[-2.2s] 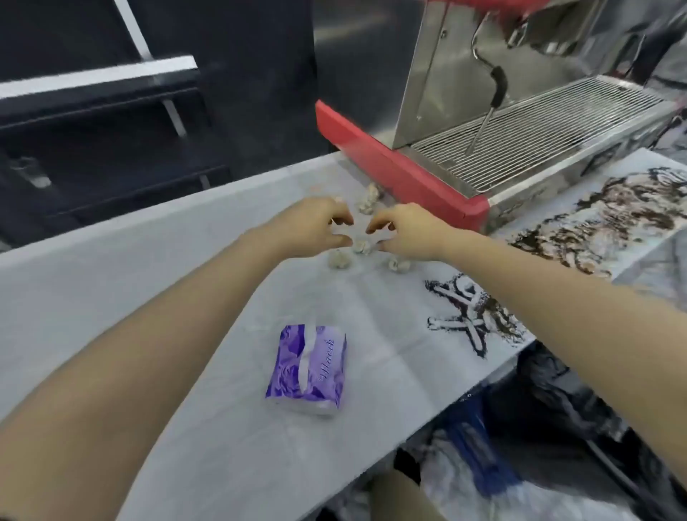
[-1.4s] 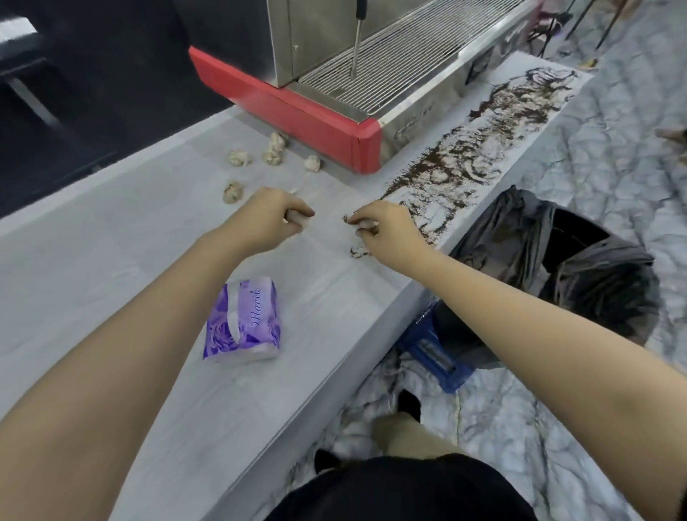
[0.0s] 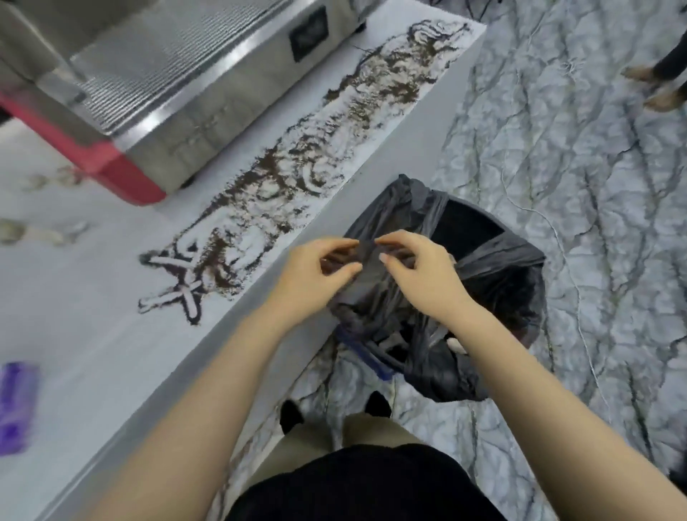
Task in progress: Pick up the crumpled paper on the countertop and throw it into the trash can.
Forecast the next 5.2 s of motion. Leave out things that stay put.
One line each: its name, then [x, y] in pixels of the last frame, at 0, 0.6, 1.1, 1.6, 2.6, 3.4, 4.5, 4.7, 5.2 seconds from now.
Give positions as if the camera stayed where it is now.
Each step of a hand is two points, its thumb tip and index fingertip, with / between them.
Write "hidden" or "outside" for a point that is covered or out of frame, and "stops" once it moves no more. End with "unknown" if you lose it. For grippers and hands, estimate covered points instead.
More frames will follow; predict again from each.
crumpled paper ball: [10, 231] [10, 231] [9, 260] [197, 258] hidden hidden hidden hidden hidden
crumpled paper ball: [62, 235] [62, 235] [62, 267] [273, 263] hidden hidden hidden hidden hidden
crumpled paper ball: [65, 156] [65, 156] [65, 156] [65, 156] [65, 156] [65, 156] [21, 242] [81, 258] [404, 294]
crumpled paper ball: [104, 184] [104, 184] [104, 184] [104, 184] [104, 184] [104, 184] [89, 253] [144, 258] [443, 302]
left hand: [359, 267]/[358, 244] outside outside/[20, 248] [197, 268]/[211, 246] [412, 285]/[415, 271] outside [31, 245]/outside [99, 263]/[74, 220] [415, 308]/[413, 267]
right hand: [382, 253]/[376, 240] [39, 250]/[24, 234] [71, 263]/[57, 262] [268, 271]/[260, 255] [438, 287]/[435, 273] [21, 236]/[26, 206] [88, 256]/[72, 246] [140, 264]/[122, 247] [439, 303]/[441, 291]

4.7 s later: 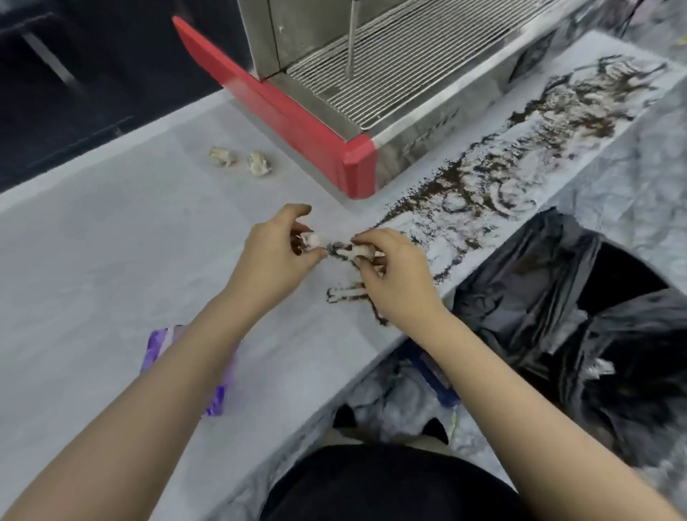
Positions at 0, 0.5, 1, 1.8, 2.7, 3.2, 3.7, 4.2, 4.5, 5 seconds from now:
crumpled paper ball: [310, 241] [618, 343] [653, 389] hidden hidden hidden hidden hidden hidden hidden
crumpled paper ball: [363, 252] [653, 361] [676, 376] hidden hidden hidden hidden hidden hidden hidden
crumpled paper ball: [222, 157] [222, 157] [222, 157] [222, 157] [235, 186] [361, 274] [674, 369] hidden hidden hidden
crumpled paper ball: [259, 163] [259, 163] [259, 163] [259, 163] [261, 190] [405, 272] outside hidden hidden hidden
left hand: [328, 249]/[310, 204] [630, 362]/[626, 316] [650, 386]/[645, 339] [272, 238]/[270, 216] [230, 187]/[239, 184] [362, 280]/[376, 258] [678, 374]/[678, 350] [642, 349]/[625, 316] [462, 323]/[449, 295] [208, 384]/[115, 336]
right hand: [365, 258]/[353, 239] [656, 363]/[660, 350] [677, 378]/[674, 352] [286, 219]/[275, 194] [282, 190]/[272, 196] [406, 276]/[399, 257] outside [681, 329]/[668, 304] [496, 297]/[476, 277] [196, 350]/[158, 342]

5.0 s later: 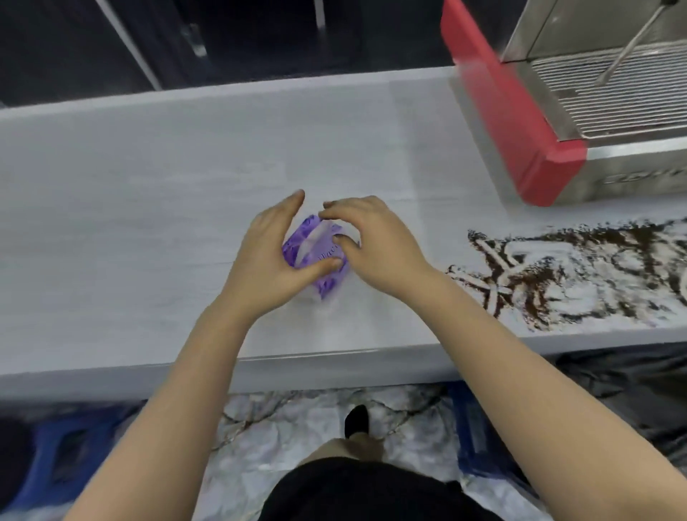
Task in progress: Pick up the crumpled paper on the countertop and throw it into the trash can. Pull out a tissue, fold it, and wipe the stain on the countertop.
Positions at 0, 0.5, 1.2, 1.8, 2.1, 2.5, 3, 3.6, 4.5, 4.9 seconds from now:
purple tissue pack: [317, 254] [329, 256] [228, 207] stops
white tissue: [309, 243] [324, 209] [414, 181] [403, 221] [403, 136] [385, 143] [389, 141] [405, 171] [380, 237] [322, 177]
left hand: [340, 261]/[302, 194] [329, 267]/[317, 217] [398, 203]/[404, 165] [385, 223]/[385, 208] [382, 137]/[381, 132] [372, 130]/[375, 125] [377, 138]/[374, 133] [386, 169]/[396, 166] [360, 250]/[368, 242] [305, 185]/[309, 178]
right hand: [342, 236]/[322, 215] [344, 188]/[330, 189] [441, 175]/[426, 162] [429, 214]/[434, 204] [420, 127]/[416, 117] [416, 132]/[414, 137] [405, 138]/[403, 137] [432, 170]/[417, 167] [411, 223]/[396, 225] [346, 164]/[334, 166]

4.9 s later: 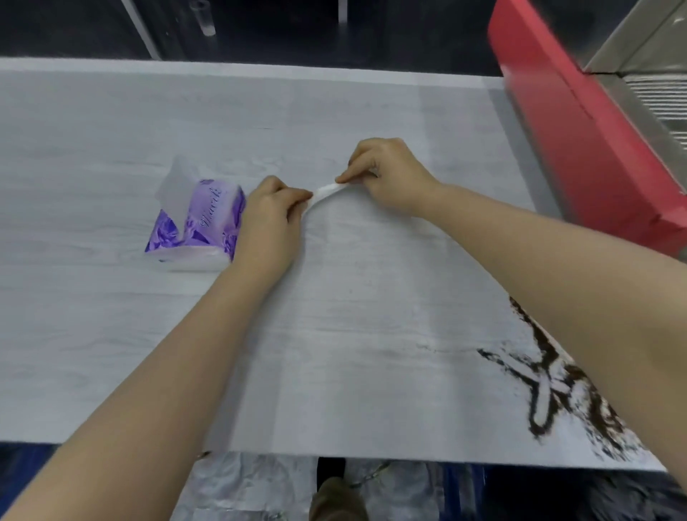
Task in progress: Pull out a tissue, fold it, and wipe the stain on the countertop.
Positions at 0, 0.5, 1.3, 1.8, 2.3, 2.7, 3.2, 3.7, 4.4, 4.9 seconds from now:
white tissue: [325, 192] [355, 201] [390, 302] [326, 311] [477, 356] [589, 366] [668, 361] outside outside outside
left hand: [301, 202]/[308, 193] [323, 210]/[339, 197] [350, 324]/[368, 303] [302, 350]/[309, 323] [470, 408]/[471, 377] [585, 420]/[584, 388] [673, 409]/[665, 380] outside outside outside
right hand: [358, 180]/[343, 181] [385, 193]/[369, 195] [423, 287]/[407, 291] [352, 282]/[331, 296] [490, 319]/[467, 329] [598, 344]/[582, 338] outside/[658, 330] outside outside outside

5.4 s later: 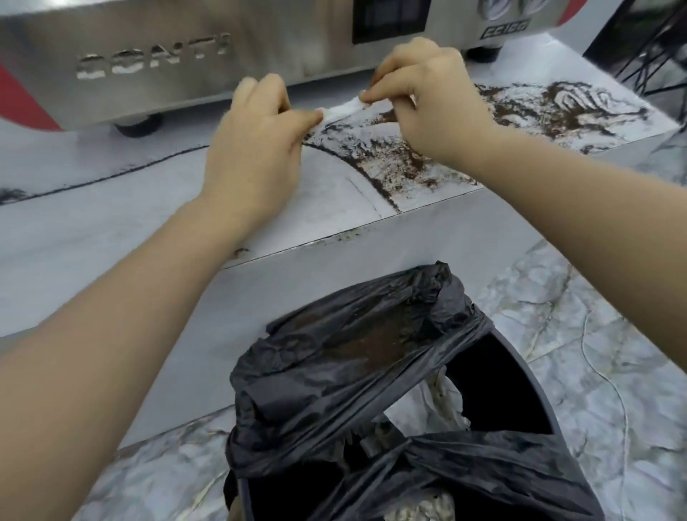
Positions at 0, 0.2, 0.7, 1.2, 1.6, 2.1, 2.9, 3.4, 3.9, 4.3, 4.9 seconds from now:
white tissue: [341, 110] [343, 109] [357, 129] [375, 176] [381, 258] [375, 140] [420, 101] [481, 133] [469, 90] [543, 101] [533, 80]
left hand: [304, 115]/[310, 108] [302, 114]/[313, 105] [317, 129]/[336, 120] [331, 177]/[353, 168] [334, 261]/[359, 248] [331, 158]/[348, 143] [394, 102]/[402, 97] [441, 145]/[465, 132] [458, 93]/[462, 85] [513, 105]/[533, 96] [521, 77]/[524, 70]
right hand: [399, 87]/[364, 95] [394, 94]/[365, 100] [408, 118]/[378, 124] [436, 167]/[403, 170] [445, 246]/[412, 251] [442, 106]/[403, 116] [471, 84]/[440, 88] [530, 115]/[499, 120] [508, 79]/[480, 75] [587, 101]/[562, 96] [582, 60]/[548, 67]

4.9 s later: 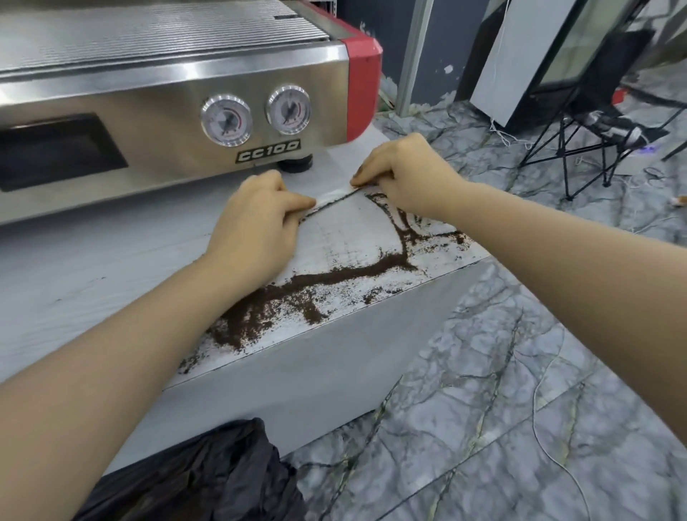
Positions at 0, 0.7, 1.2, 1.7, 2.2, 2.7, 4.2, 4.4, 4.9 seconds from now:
white tissue: [334, 197] [416, 212] [389, 234] [289, 265] [131, 310] outside outside outside outside
left hand: [305, 200]/[315, 188] [380, 194]/[398, 189] [368, 203]/[387, 204] [282, 230]/[301, 226] [148, 260]/[173, 259] [5, 301]/[39, 299] outside outside outside
right hand: [389, 173]/[356, 180] [483, 227]/[441, 213] [439, 268]/[414, 259] [334, 302]/[316, 289] [177, 358]/[171, 342] [70, 394]/[54, 377] outside outside outside

